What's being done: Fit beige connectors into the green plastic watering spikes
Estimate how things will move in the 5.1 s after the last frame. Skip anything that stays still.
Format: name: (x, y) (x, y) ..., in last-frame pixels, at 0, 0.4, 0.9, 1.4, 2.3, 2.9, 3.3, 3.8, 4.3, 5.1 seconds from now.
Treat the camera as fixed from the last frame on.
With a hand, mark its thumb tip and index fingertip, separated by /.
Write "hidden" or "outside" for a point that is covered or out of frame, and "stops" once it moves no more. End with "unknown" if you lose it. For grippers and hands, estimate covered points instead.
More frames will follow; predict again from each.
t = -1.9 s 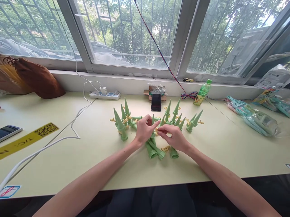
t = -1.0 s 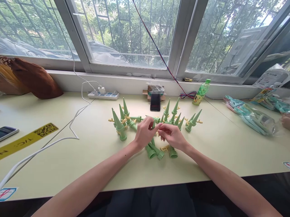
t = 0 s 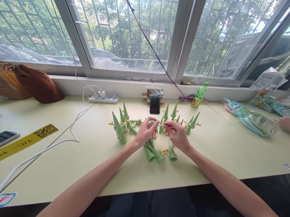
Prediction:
left hand: (160, 121)/(158, 123) (163, 127)/(160, 123) (161, 129)/(161, 125) (161, 127)/(160, 124) (161, 128)/(160, 124) (162, 132)/(164, 129) (163, 128)/(161, 125) (162, 127)/(159, 125) (162, 129)/(161, 126) (161, 125)/(158, 123)
right hand: (165, 126)/(162, 126) (164, 126)/(164, 127) (163, 126)/(163, 128) (164, 126)/(163, 128) (163, 127)/(164, 133) (165, 126)/(168, 137) (164, 125)/(163, 128) (163, 126)/(162, 130) (164, 126)/(166, 133) (163, 128)/(163, 126)

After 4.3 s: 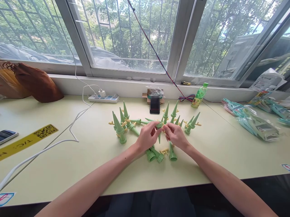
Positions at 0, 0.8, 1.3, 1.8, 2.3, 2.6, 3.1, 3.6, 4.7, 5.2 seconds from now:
right hand: (164, 126)/(166, 133) (163, 127)/(163, 126) (164, 126)/(166, 134) (165, 124)/(167, 134) (166, 125)/(169, 134) (165, 124)/(168, 134) (163, 127)/(163, 131) (163, 127)/(165, 135) (163, 127)/(163, 132) (163, 127)/(167, 135)

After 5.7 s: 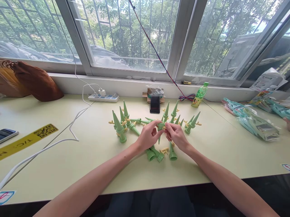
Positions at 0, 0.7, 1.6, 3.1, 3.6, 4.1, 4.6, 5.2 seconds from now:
right hand: (166, 123)/(169, 135) (165, 124)/(168, 133) (164, 126)/(165, 132) (163, 126)/(162, 128) (165, 124)/(167, 133) (165, 123)/(169, 136) (163, 126)/(160, 125) (163, 128)/(164, 135)

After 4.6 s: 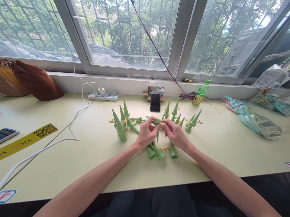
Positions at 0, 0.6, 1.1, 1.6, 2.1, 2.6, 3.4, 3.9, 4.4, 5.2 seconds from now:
left hand: (162, 125)/(159, 123) (162, 126)/(160, 123) (163, 127)/(162, 124) (165, 130)/(163, 124) (166, 130)/(161, 124) (166, 129)/(160, 126) (165, 128)/(158, 129) (164, 126)/(155, 130) (161, 123)/(157, 131) (161, 124)/(158, 134)
right hand: (163, 125)/(160, 124) (163, 126)/(165, 133) (164, 123)/(165, 134) (165, 121)/(168, 134) (166, 121)/(170, 136) (166, 122)/(171, 136) (166, 123)/(169, 138) (163, 126)/(167, 141) (164, 123)/(165, 135) (164, 124)/(168, 136)

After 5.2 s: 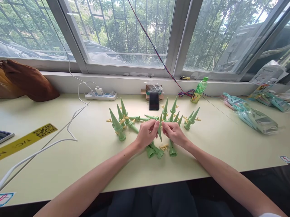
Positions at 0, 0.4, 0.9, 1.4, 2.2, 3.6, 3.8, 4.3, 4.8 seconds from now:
green plastic watering spike: (159, 129) (158, 126) (159, 124) (159, 127) (160, 124) (162, 126) (163, 129) (162, 127) (164, 125)
left hand: (160, 122)/(157, 132) (162, 128)/(160, 126) (155, 118)/(155, 124) (159, 120)/(156, 138) (163, 126)/(158, 131) (163, 124)/(155, 133) (165, 128)/(158, 131) (164, 130)/(161, 128) (160, 128)/(165, 122)
right hand: (162, 123)/(167, 135) (163, 122)/(167, 135) (164, 122)/(166, 134) (164, 124)/(167, 134) (166, 122)/(168, 134) (167, 121)/(168, 130) (168, 120)/(170, 132) (167, 119)/(172, 133) (166, 119)/(173, 133)

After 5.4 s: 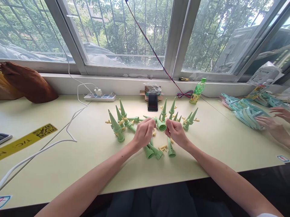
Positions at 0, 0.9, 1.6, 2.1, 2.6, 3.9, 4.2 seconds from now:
left hand: (154, 121)/(155, 130) (161, 129)/(159, 132) (161, 129)/(164, 123) (163, 124)/(158, 131) (163, 124)/(159, 134) (162, 132)/(160, 129) (158, 132)/(160, 130)
right hand: (167, 121)/(169, 132) (165, 123)/(168, 133) (166, 120)/(171, 133) (167, 120)/(169, 131) (167, 121)/(169, 132) (163, 123)/(169, 137) (163, 121)/(169, 139)

